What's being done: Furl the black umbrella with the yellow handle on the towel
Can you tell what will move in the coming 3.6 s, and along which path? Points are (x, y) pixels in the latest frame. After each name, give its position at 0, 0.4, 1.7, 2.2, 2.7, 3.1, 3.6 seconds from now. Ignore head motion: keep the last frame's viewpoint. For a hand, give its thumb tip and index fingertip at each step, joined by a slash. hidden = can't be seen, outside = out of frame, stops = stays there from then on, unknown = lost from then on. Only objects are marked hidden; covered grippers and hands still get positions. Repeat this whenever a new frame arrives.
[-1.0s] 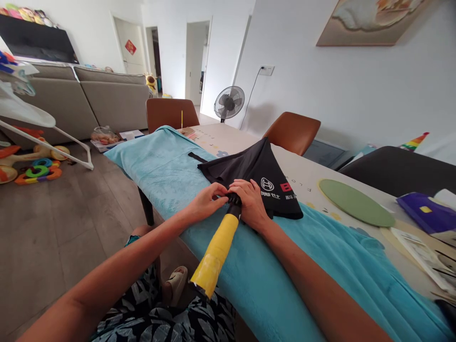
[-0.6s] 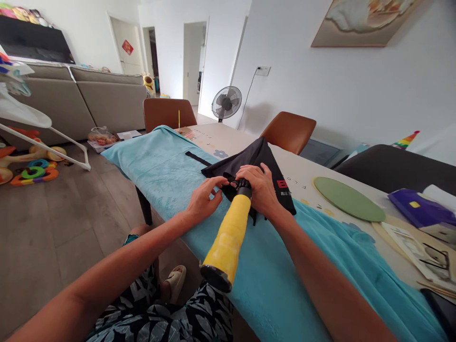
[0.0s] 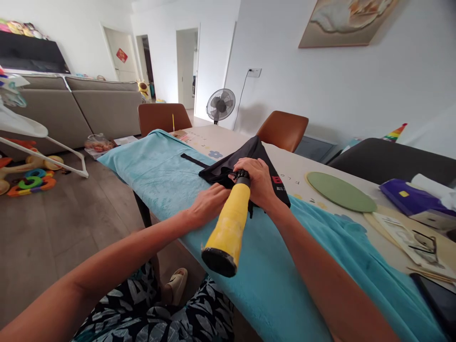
black umbrella with yellow handle: (243, 175) (234, 186) (243, 176) (243, 175) (242, 176) (239, 182) (236, 182)
right hand: (235, 175)/(234, 174) (230, 190)/(228, 187) (232, 176)/(233, 174) (232, 176)/(233, 172) (235, 178)/(233, 174) (236, 185)/(231, 181) (233, 187)/(228, 181)

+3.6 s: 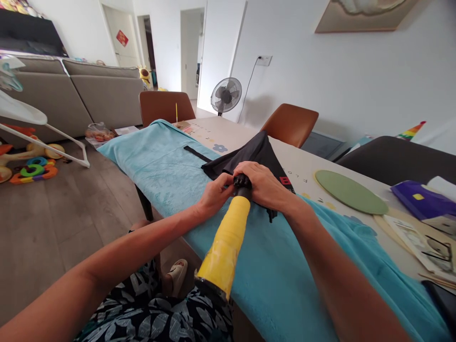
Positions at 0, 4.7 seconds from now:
right hand: (241, 184)/(235, 178) (303, 155)/(303, 156)

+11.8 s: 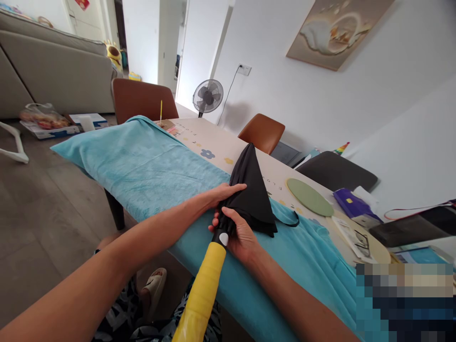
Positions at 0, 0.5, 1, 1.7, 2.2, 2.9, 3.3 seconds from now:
right hand: (222, 208)/(219, 211) (224, 211)/(221, 214) (225, 212)/(224, 215) (226, 211)/(225, 214) (231, 209)/(228, 215) stops

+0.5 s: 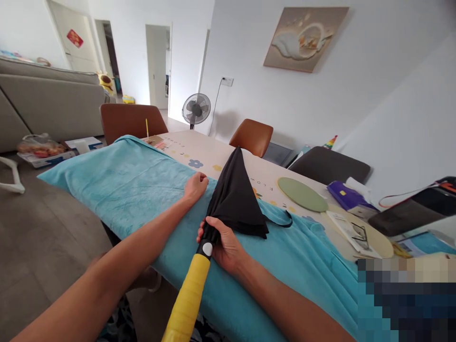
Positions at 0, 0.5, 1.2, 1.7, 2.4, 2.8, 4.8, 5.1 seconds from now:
black umbrella with yellow handle: (219, 211) (221, 214) (223, 212) (220, 208) (222, 209) (218, 207) (234, 203) (226, 205)
left hand: (205, 179)/(207, 179) (236, 188)/(241, 186) (227, 157)/(233, 157) (185, 170)/(185, 169) (180, 168)/(183, 165) (169, 171)/(173, 170) (226, 226)/(220, 227) (216, 199)/(212, 202)
right hand: (207, 219)/(205, 223) (208, 219)/(207, 223) (208, 219)/(208, 222) (213, 217)/(211, 222) (213, 214)/(212, 223) (213, 215)/(214, 224) (224, 207)/(223, 214) (214, 211)/(212, 217)

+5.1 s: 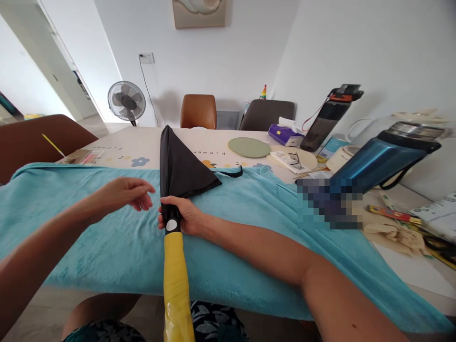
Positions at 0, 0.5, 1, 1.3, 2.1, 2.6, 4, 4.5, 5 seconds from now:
black umbrella with yellow handle: (172, 189) (171, 188) (172, 182) (171, 188) (171, 188) (171, 190) (175, 181) (174, 180) (180, 177)
left hand: (153, 188)/(155, 193) (205, 195)/(203, 186) (212, 180)/(215, 179) (203, 153)/(205, 155) (111, 193)/(117, 189) (99, 189)/(105, 185) unknown
right hand: (161, 201)/(160, 207) (165, 193)/(158, 201) (165, 199)/(163, 202) (162, 202)/(161, 203) (162, 195)/(164, 205) (162, 200)/(164, 205) (164, 188)/(164, 190) (160, 184)/(166, 187) (164, 183)/(169, 185)

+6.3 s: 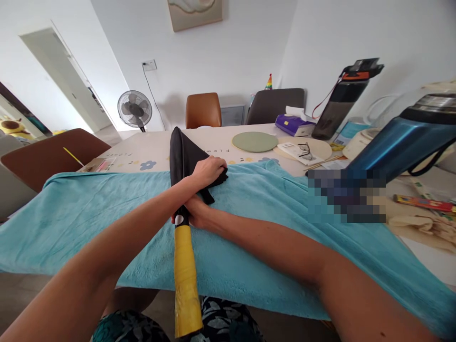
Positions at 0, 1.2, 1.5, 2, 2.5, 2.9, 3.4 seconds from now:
black umbrella with yellow handle: (181, 186) (180, 189) (179, 190) (181, 186) (178, 189) (179, 189) (177, 178)
left hand: (221, 167)/(225, 169) (131, 186)/(129, 184) (129, 187)/(128, 184) (122, 184)/(121, 182) (125, 190)/(139, 184) (169, 189)/(173, 170) unknown
right hand: (171, 196)/(173, 199) (171, 197)/(174, 201) (172, 200)/(173, 202) (172, 193)/(177, 198) (171, 198)/(175, 200) (171, 198)/(175, 199) (168, 181)/(169, 187)

